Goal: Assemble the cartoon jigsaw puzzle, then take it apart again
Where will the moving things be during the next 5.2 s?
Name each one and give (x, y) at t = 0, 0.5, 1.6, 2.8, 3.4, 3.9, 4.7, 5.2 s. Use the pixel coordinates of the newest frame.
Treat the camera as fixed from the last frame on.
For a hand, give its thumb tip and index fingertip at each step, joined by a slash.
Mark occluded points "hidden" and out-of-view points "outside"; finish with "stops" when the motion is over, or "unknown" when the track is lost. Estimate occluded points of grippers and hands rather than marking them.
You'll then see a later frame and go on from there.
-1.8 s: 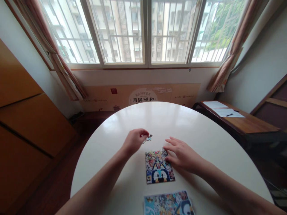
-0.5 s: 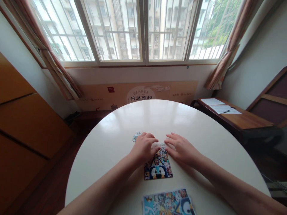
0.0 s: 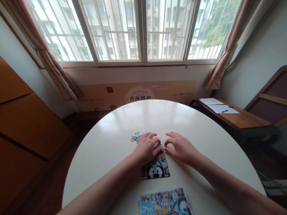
pile of loose puzzle pieces: (136, 137) (136, 137) (136, 137) (136, 137) (136, 137) (136, 137) (141, 138) (142, 139)
small jigsaw piece: (160, 146) (160, 145) (136, 132) hidden hidden hidden hidden hidden
small jigsaw piece: hidden hidden hidden (147, 146) (148, 147) (137, 134) hidden hidden
left hand: (160, 149)/(160, 145) (161, 149)/(160, 143) (134, 129)/(134, 131) (146, 148)/(148, 149) (146, 146)/(147, 149) (136, 131)/(136, 134) (139, 132)/(139, 131) (138, 133)/(140, 132)
right hand: (166, 148)/(166, 147) (167, 151)/(161, 153) (167, 152)/(162, 152) (167, 151)/(162, 150) (168, 153)/(161, 150) stops

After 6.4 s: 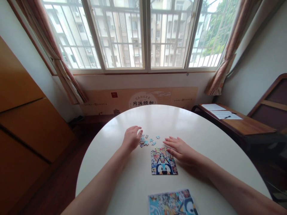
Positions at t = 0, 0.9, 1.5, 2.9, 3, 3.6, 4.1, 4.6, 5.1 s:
left hand: (141, 130)/(141, 129) (153, 144)/(152, 133) (151, 141)/(153, 137) (150, 140)/(151, 140) (149, 139)/(150, 140) (148, 138)/(149, 138) (147, 138)/(148, 139) (155, 146)/(156, 146) (155, 151)/(156, 151)
right hand: (167, 150)/(163, 143) (160, 135)/(156, 135) (162, 144)/(157, 142) (170, 159)/(165, 158) (170, 158)/(165, 157) (170, 158)/(163, 156) (170, 158)/(164, 156) (169, 158)/(162, 157) (168, 159)/(161, 157)

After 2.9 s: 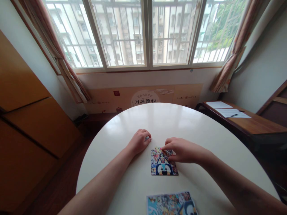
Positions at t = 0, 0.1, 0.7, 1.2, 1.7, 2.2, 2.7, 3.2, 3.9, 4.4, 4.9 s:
pile of loose puzzle pieces: (147, 138) (147, 138) (147, 138) (146, 138) (139, 141) stops
small jigsaw piece: hidden hidden hidden hidden (156, 147) (157, 148) (157, 148) (154, 144) (139, 135) hidden hidden
left hand: (150, 139)/(152, 139) (150, 138)/(151, 139) (149, 137)/(150, 137) (148, 137)/(149, 138) (156, 146)/(157, 146) (156, 150)/(157, 150) (156, 150)/(157, 148) (154, 143)/(155, 143) (139, 134)/(140, 134) (158, 150)/(160, 150) (158, 150)/(159, 148)

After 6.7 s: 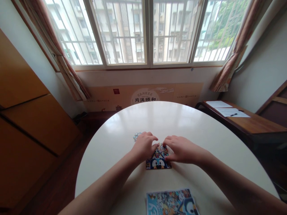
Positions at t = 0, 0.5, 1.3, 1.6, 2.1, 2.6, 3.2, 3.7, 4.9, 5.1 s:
small jigsaw piece: hidden hidden (160, 143) (160, 142) (138, 132) hidden hidden hidden hidden hidden
small jigsaw piece: hidden hidden hidden hidden hidden hidden (157, 149) (161, 153) (164, 140) (163, 141)
left hand: (158, 145)/(158, 142) (160, 146)/(160, 145) (160, 144)/(161, 144) (158, 141)/(161, 141) (138, 132)/(138, 131) (141, 136)/(141, 136) (154, 149)/(156, 149) (156, 154)/(164, 153) (159, 144)/(161, 142) (160, 145)/(162, 141)
right hand: (167, 159)/(166, 151) (167, 160)/(166, 151) (168, 160)/(168, 154) (168, 159)/(168, 154) (168, 160)/(168, 154) (168, 161)/(168, 154) (171, 150)/(170, 150) (170, 148)/(168, 148) (165, 142)/(163, 139) (164, 143)/(162, 138)

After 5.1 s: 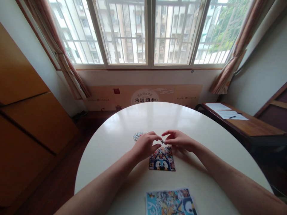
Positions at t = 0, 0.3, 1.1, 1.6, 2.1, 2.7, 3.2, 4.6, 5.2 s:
small jigsaw piece: hidden hidden hidden hidden (146, 136) (153, 147) (152, 147) (153, 147) (136, 134)
left hand: (160, 145)/(162, 141) (160, 145)/(162, 143) (133, 134)/(134, 135) (135, 136)/(132, 137) (147, 136)/(145, 140) (153, 151)/(153, 148) (152, 151)/(153, 148) (152, 147)/(154, 145) (135, 134)/(136, 134)
right hand: (164, 143)/(162, 138) (164, 143)/(161, 136) (165, 137)/(166, 139) (165, 138)/(166, 139) (165, 139)/(164, 140) (163, 144)/(160, 145) (162, 151)/(155, 151) stops

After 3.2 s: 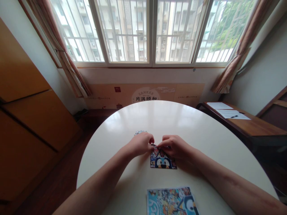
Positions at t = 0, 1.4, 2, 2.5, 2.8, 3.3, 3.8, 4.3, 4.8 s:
small jigsaw piece: (153, 145) (154, 145) (137, 132) hidden hidden hidden hidden hidden hidden
small jigsaw piece: hidden hidden hidden hidden (150, 138) (157, 147) (158, 146) (153, 137) (139, 129)
left hand: (153, 149)/(154, 146) (153, 146)/(155, 143) (136, 132)/(137, 132) (134, 132)/(135, 131) (149, 138)/(150, 139) (154, 148)/(156, 147) (155, 148)/(156, 148) (150, 138)/(151, 138) (136, 129)/(136, 129)

